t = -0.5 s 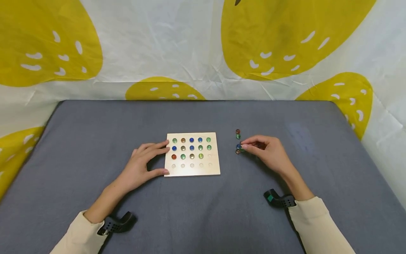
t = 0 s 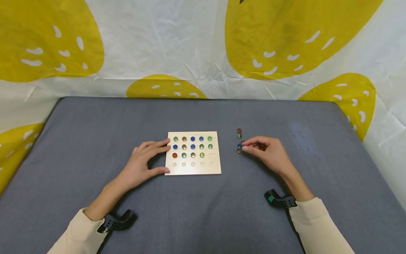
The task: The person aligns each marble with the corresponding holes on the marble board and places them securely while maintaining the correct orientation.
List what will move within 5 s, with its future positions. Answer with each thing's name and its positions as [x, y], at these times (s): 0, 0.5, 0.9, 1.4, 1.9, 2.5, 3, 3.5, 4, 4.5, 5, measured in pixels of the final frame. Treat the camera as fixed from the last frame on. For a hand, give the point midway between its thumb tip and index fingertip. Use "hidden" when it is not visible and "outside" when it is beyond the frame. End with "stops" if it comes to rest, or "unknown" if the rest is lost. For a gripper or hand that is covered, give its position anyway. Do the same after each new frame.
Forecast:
amber glass marble: [239, 151] [239, 151] [239, 151] [239, 151] [239, 151] [239, 150] [240, 145] [239, 144] [233, 141] [217, 141] [216, 146]
right hand: [248, 147] [244, 151] [244, 152] [243, 153] [243, 153] [244, 152] [243, 147] [242, 146] [236, 144] [221, 143] [219, 148]

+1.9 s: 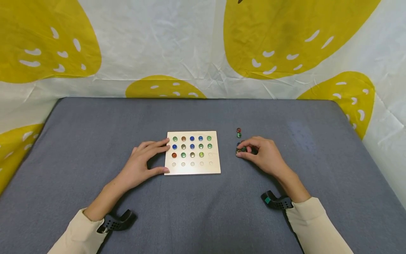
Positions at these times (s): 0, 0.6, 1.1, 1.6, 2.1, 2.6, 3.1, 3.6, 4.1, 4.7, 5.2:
amber glass marble: [238, 150] [238, 150] [239, 145] [238, 143] [233, 140] [216, 141] [215, 146] [211, 151] stops
right hand: [242, 153] [243, 152] [243, 147] [241, 146] [236, 144] [220, 143] [219, 148] [215, 153] stops

